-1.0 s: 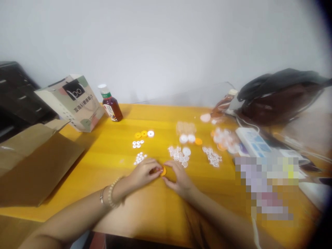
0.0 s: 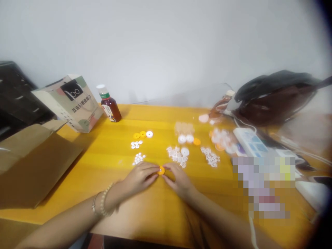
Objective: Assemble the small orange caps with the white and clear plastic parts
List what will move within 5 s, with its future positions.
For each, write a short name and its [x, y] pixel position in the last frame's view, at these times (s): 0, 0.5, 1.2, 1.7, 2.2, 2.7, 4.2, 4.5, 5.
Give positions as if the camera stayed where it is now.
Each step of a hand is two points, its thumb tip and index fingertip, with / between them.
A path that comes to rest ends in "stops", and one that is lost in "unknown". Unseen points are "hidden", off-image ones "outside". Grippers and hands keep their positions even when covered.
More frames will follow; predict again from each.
left hand: [157, 176]/[163, 170] [156, 175]/[163, 171] [157, 176]/[163, 171] [157, 176]/[163, 172] [157, 178]/[163, 173] [157, 178]/[163, 172] [132, 149]/[133, 150] [135, 163]/[133, 162] [135, 163]/[134, 164]

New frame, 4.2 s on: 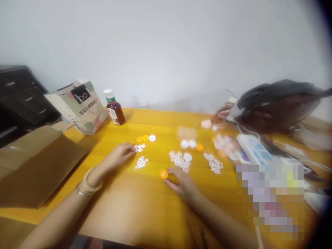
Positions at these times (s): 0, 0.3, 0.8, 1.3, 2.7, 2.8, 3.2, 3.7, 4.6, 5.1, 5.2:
left hand: [135, 152]/[136, 153] [137, 166]/[135, 165] [137, 167]/[136, 167] [138, 166]/[138, 169] [163, 174]/[163, 175] [163, 174]/[163, 175] [161, 178]/[163, 175] [148, 164]/[153, 163] unknown

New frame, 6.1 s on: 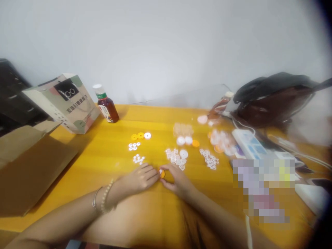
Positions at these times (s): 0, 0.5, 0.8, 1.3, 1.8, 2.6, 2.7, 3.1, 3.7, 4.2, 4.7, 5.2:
orange round cap: [162, 174] [163, 174] [162, 175] [162, 173] [162, 172] [167, 167] [168, 167] [169, 169] stops
small white gear: [161, 172] [161, 172] [161, 172] [161, 171] [162, 169] [168, 165] [168, 165] hidden hidden hidden hidden [167, 168]
small white gear: hidden hidden [160, 176] [160, 176] [162, 175] [166, 170] [167, 169] hidden hidden hidden hidden hidden
left hand: [155, 179]/[159, 176] [155, 180]/[161, 176] [153, 179]/[158, 176] [154, 176]/[159, 173] [159, 170]/[159, 164] [162, 170]/[163, 164] [164, 172]/[165, 169] [167, 171]/[165, 170] [166, 172]/[163, 170] [165, 169]/[165, 171] [165, 169]/[162, 168] [168, 170]/[161, 163]
right hand: [164, 177]/[160, 169] [164, 178]/[161, 169] [164, 177]/[161, 169] [163, 178]/[161, 169] [164, 177]/[162, 167] [167, 173]/[167, 164] [167, 173]/[168, 164] [168, 174]/[168, 165] stops

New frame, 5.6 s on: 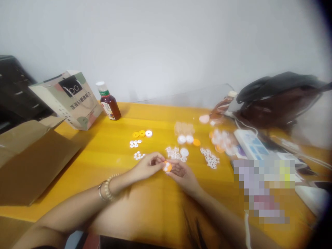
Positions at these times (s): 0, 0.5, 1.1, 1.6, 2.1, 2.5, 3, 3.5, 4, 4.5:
orange round cap: [168, 167] [168, 168] [166, 179] [162, 182] [163, 177] [165, 175] [165, 172] [166, 170] stops
left hand: [166, 164]/[165, 163] [166, 166]/[165, 163] [163, 177]/[167, 181] [164, 176]/[166, 181] [162, 171]/[163, 173] [163, 170]/[164, 171] [164, 167]/[164, 166] [165, 166]/[165, 164] [173, 144]/[173, 141] [179, 139]/[182, 133]
right hand: [167, 173]/[167, 163] [168, 170]/[168, 162] [165, 180]/[168, 170] [164, 180]/[169, 172] [165, 177]/[170, 169] [166, 176]/[172, 167] [166, 175]/[169, 166] [167, 177]/[166, 165] [168, 173]/[169, 162] [169, 175]/[169, 163]

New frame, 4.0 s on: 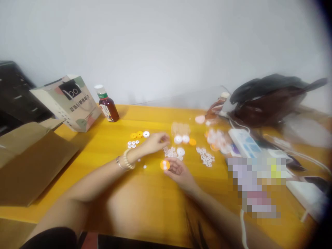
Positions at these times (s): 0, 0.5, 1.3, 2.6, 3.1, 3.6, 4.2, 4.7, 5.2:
orange round cap: [165, 165] [165, 167] [164, 169] [165, 166] [166, 167] [164, 168] [163, 172] hidden hidden
white round cap: hidden [178, 144] [178, 146] [158, 162] [161, 166] [161, 168] [160, 172] [159, 176] [157, 174]
left hand: [170, 143]/[170, 141] [176, 139]/[178, 133] [178, 150]/[180, 144] [157, 167]/[161, 157] [158, 172]/[164, 162] [159, 174]/[165, 162] [157, 175]/[166, 167] [158, 180]/[167, 169] [157, 177]/[164, 166]
right hand: [165, 171]/[166, 161] [165, 173]/[166, 162] [164, 175]/[164, 164] [165, 171]/[166, 162] [163, 172]/[164, 163] [163, 174]/[164, 163] [161, 178]/[163, 170] [162, 177]/[162, 171] [169, 167]/[170, 167]

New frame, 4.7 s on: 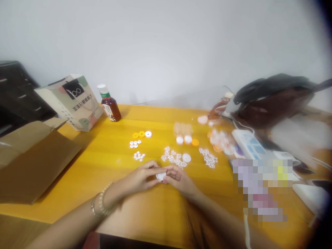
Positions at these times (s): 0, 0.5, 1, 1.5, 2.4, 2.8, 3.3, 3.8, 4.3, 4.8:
small clear plastic part: hidden hidden hidden [199, 152] [167, 171] [167, 169] [167, 164] [166, 165] [166, 162] [163, 167]
small white plastic wheel: hidden hidden hidden hidden hidden hidden [156, 155] [157, 158] [159, 161] [162, 163]
left hand: [160, 181]/[170, 170] [159, 178]/[166, 166] [159, 179]/[165, 168] [161, 179]/[166, 169] [157, 161]/[164, 160] [162, 159]/[164, 160] [154, 157]/[155, 157] [156, 158]/[159, 155] [159, 160]/[161, 155] [160, 162]/[165, 159]
right hand: [164, 178]/[164, 172] [171, 168]/[172, 168] [204, 144]/[206, 145] [201, 152]/[203, 157] [168, 167]/[169, 170] [167, 167]/[169, 170] [168, 163]/[170, 165] [168, 164]/[170, 165] [167, 164]/[167, 164] [165, 166]/[164, 167]

